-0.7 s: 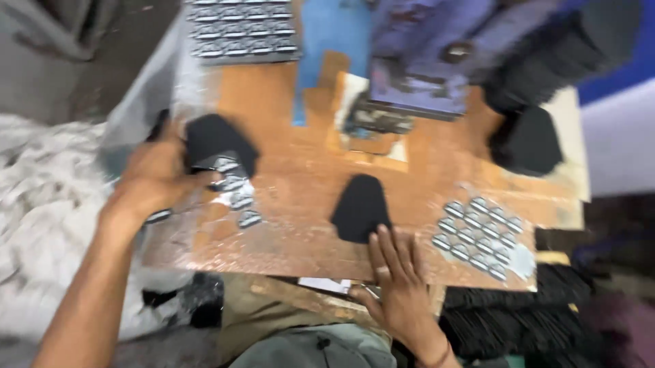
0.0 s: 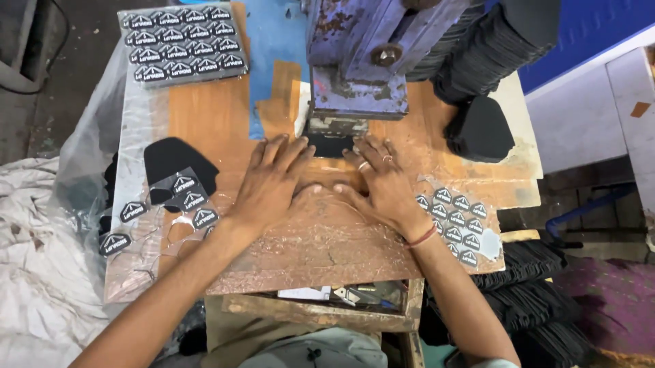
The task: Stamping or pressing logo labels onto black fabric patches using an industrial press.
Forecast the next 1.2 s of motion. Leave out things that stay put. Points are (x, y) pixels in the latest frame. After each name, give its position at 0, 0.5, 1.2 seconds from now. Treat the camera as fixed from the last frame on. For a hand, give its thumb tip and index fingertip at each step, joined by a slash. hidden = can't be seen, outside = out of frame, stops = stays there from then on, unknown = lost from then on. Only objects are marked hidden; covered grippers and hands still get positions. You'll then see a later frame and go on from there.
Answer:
clear sheet of logo labels: (453, 225) (508, 249) (364, 151)
right hand: (337, 190)/(347, 153) (516, 253)/(519, 250) (387, 148)/(389, 138)

